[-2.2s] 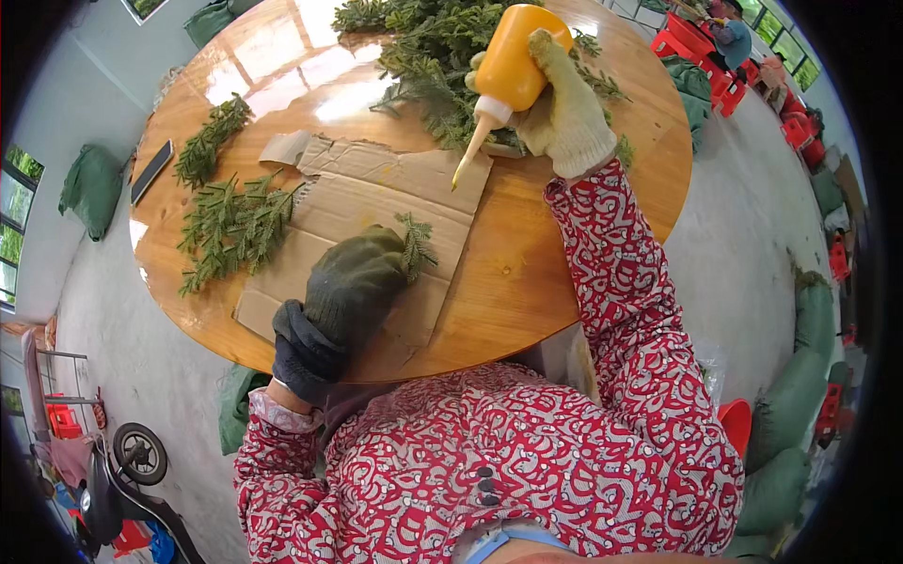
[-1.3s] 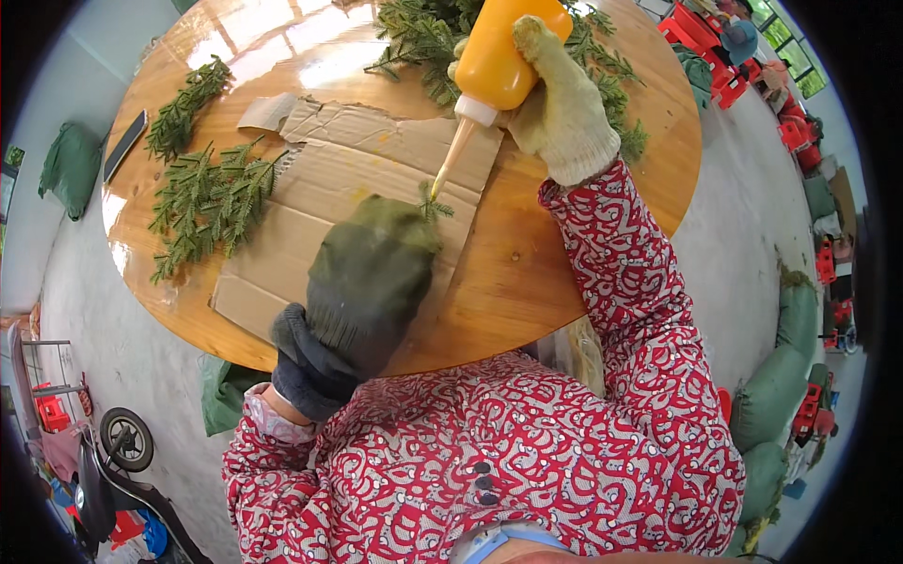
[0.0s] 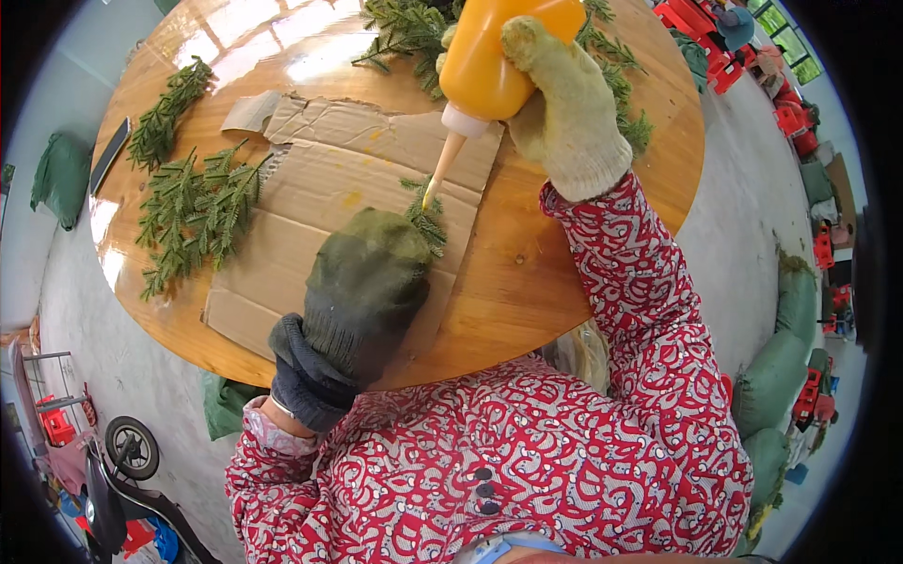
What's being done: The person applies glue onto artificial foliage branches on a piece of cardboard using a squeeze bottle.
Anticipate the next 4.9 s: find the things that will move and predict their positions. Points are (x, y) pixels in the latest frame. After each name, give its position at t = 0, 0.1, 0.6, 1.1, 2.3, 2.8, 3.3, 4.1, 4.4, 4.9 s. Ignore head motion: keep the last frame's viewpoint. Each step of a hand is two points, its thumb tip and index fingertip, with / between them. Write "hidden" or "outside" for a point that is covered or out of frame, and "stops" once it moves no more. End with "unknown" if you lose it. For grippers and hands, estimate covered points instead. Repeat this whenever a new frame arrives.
orange squeeze glue bottle: (494, 59) (488, 64) (455, 71) (439, 76) (457, 61) (466, 59) (475, 46) (495, 34) stops
small artificial fir sprig: (426, 220) (424, 218) (430, 224) (432, 225) (435, 221) (439, 223) stops
right hand: (511, 31)/(488, 9) (503, 39)/(484, 12) (467, 41)/outside (466, 29)/outside (480, 3)/outside outside outside outside outside outside

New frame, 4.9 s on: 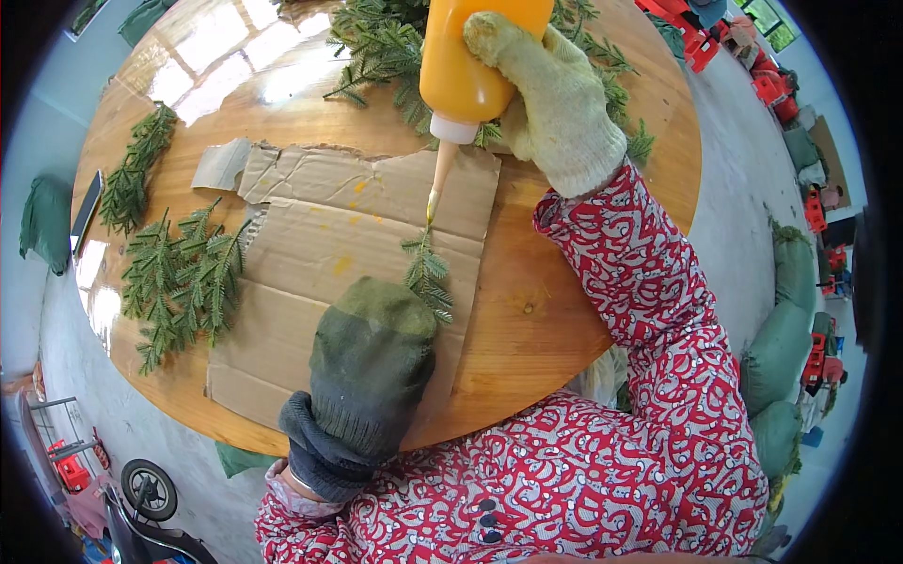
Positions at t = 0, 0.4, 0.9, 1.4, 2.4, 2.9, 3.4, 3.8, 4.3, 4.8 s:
orange squeeze glue bottle: (470, 61) (470, 60) (501, 58) (475, 25) (508, 23) (500, 21) (499, 21) (499, 17) (491, 25) (467, 31)
small artificial fir sprig: (427, 275) (425, 275) (429, 284) (400, 233) hidden hidden hidden hidden hidden hidden
artificial fir sprig: hidden hidden (348, 95) (348, 95) (348, 95) (336, 89) (275, 121) (315, 264) (330, 330) (328, 272)
left hand: (413, 353)/(430, 312) (412, 354)/(426, 313) (412, 345)/(422, 313) (394, 280)/(391, 266) (215, 125)/(221, 113) (320, 97)/(316, 84) (217, 144)/(224, 121) (256, 219)/(272, 190) (286, 321)/(280, 278) (341, 377)/(357, 354)
right hand: (478, 16)/(458, 3) (475, 23)/(456, 8) (511, 33)/(488, 15) outside outside outside outside outside outside (497, 0)/outside

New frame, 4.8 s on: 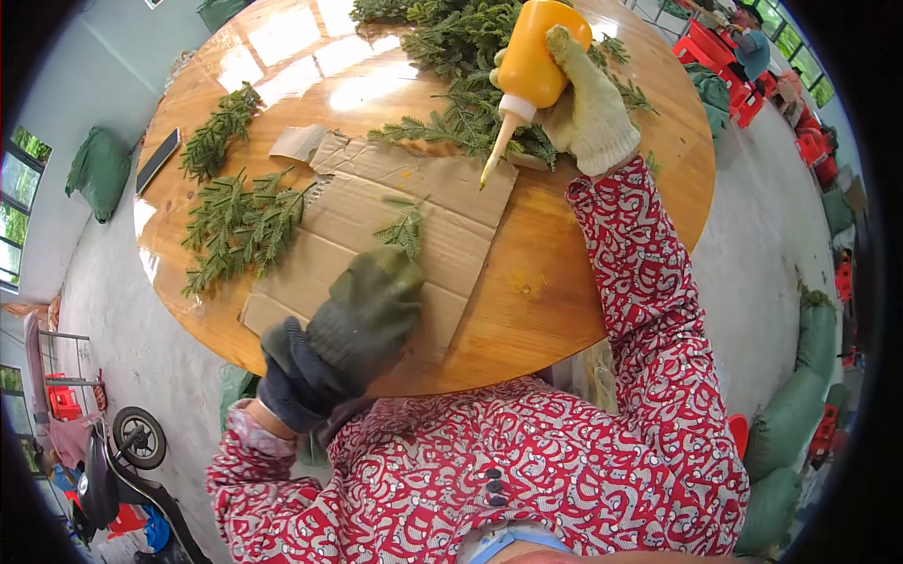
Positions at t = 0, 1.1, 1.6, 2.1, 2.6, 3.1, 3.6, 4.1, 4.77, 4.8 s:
orange squeeze glue bottle: (538, 58) (450, 101) (449, 98) (465, 95) (453, 116) (449, 117) (447, 109) (444, 110) (454, 96) (455, 94)
artificial fir sprig: (404, 233) (423, 256) (419, 252) (422, 250) (419, 253) stops
left hand: (394, 327)/(414, 308) (415, 319)/(409, 282) (409, 326)/(411, 290) (415, 330)/(423, 293) (412, 335)/(422, 298) stops
right hand: (561, 36)/(529, 29) (474, 66)/(436, 43) (458, 84)/(445, 60) (488, 64)/(449, 48) (491, 77)/(460, 50) (487, 77)/(459, 49) (473, 69)/(442, 43) (468, 75)/(442, 46) (482, 59)/(446, 41) (484, 58)/(448, 40)

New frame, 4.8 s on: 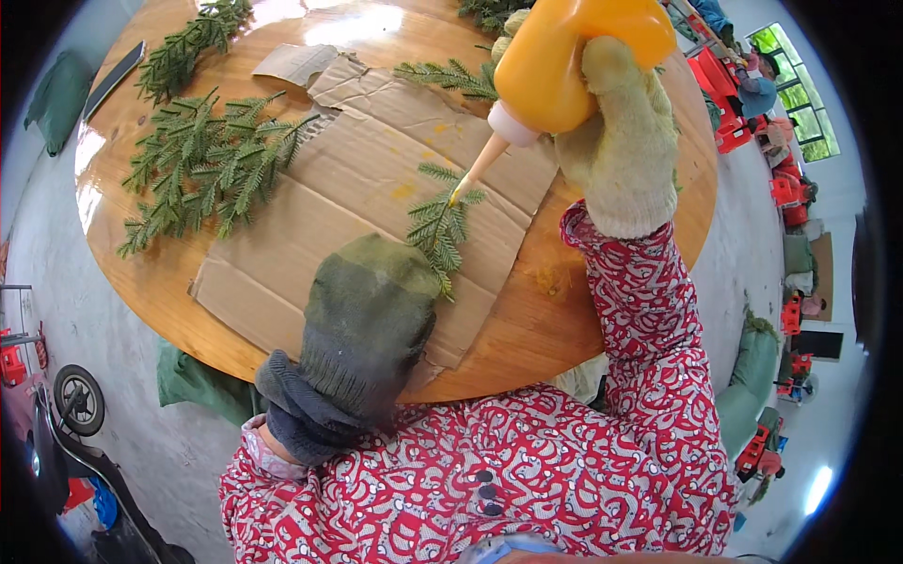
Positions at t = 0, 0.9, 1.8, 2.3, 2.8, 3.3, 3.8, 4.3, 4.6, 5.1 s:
orange squeeze glue bottle: (563, 63) (582, 55) (612, 52) (629, 52) (648, 60) (666, 68) (680, 80) (724, 117) (759, 159) (789, 465)
artificial fir sprig: (440, 227) (443, 230) (448, 232) (448, 233) (451, 234) (450, 237) (449, 237) (439, 220) (427, 199) (418, 182)
left hand: (417, 318)/(436, 281) (418, 324)/(438, 281) (424, 326)/(445, 286) (425, 323)/(442, 289) (426, 328)/(444, 291) (427, 327)/(444, 294) (424, 327)/(441, 294) (416, 309)/(435, 280) (404, 289)/(418, 261) (402, 258)/(404, 247)

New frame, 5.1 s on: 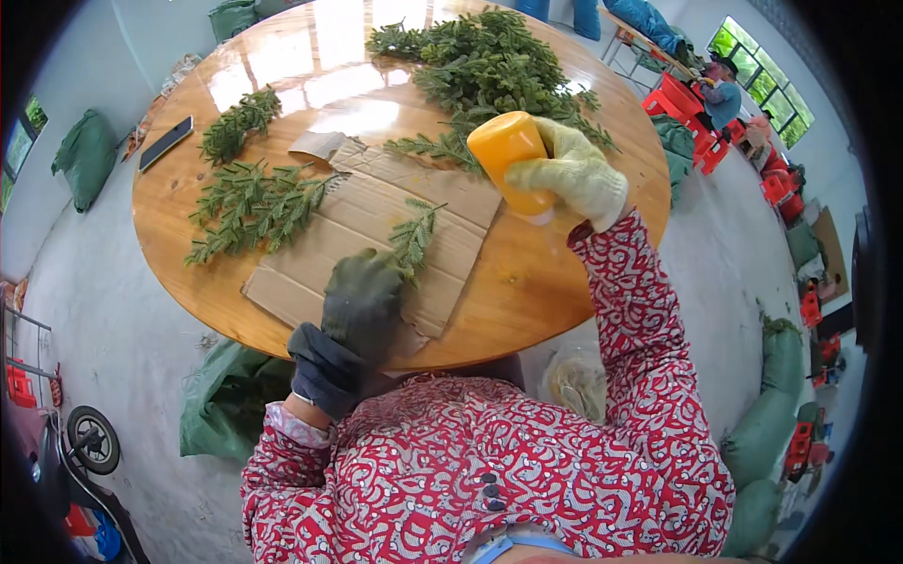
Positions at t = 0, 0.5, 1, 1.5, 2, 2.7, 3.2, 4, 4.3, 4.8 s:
orange squeeze glue bottle: (512, 164) (544, 209) (544, 207) (595, 205) stops
artificial fir sprig: (413, 237) (424, 234) (426, 236) (432, 217) (400, 230) (351, 251) hidden hidden hidden hidden
bunch of artificial fir sprigs: (257, 207) (257, 207) (257, 207) (257, 207) (257, 207) (257, 207) (314, 198) (320, 148) (315, 155) (274, 128)
left hand: (405, 302)/(406, 291) (398, 282)/(401, 272) (388, 269)/(392, 254) (420, 251)/(418, 243) (336, 247)/(335, 233) (229, 221)/(225, 209) (243, 213)/(240, 194) (353, 194)/(342, 184) (340, 177)/(324, 173) (261, 155)/(261, 151)
right hand: (515, 168)/(500, 135) (564, 228)/(555, 203) (540, 187)/(537, 173) (505, 186)/(499, 163) (464, 223)/(458, 173) (381, 259)/(380, 179) (380, 224)/(365, 144) (361, 201)/(348, 164) (347, 205)/(342, 158) (384, 160)/(381, 135)

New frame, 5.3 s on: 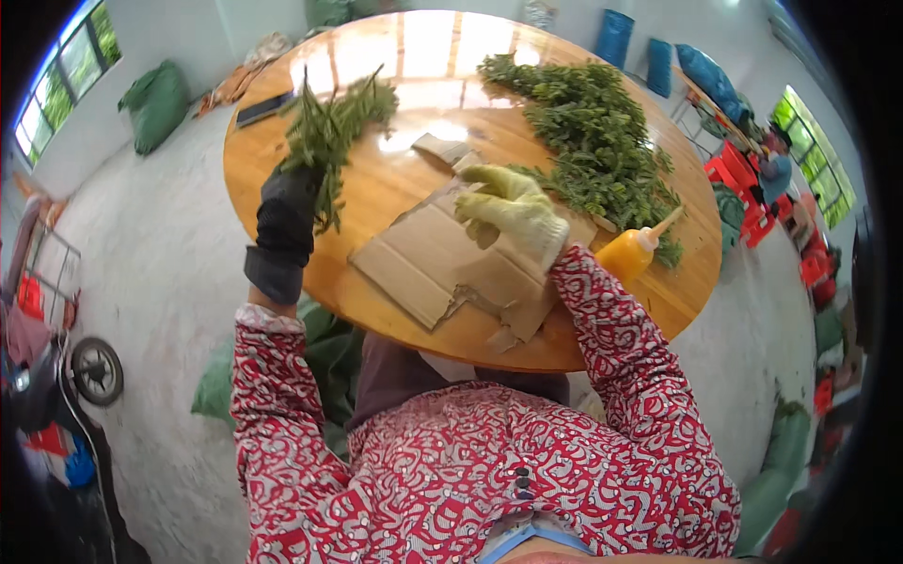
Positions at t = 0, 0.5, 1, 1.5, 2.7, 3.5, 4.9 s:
bunch of artificial fir sprigs: (323, 141) (211, 327) (299, 418) (300, 403) hidden hidden hidden
left hand: (317, 174)/(316, 161) (249, 356)/(244, 342) (308, 436)/(305, 431) (277, 409)/(275, 406) (366, 384)/(373, 362) (408, 255)/(422, 217) (397, 286)/(418, 256)
right hand: (469, 200)/(465, 180) (509, 203)/(499, 180) (539, 225)/(528, 190) (538, 227)/(529, 194) (576, 333)/(561, 300) (612, 240)/(647, 211) (603, 156)/(614, 141)

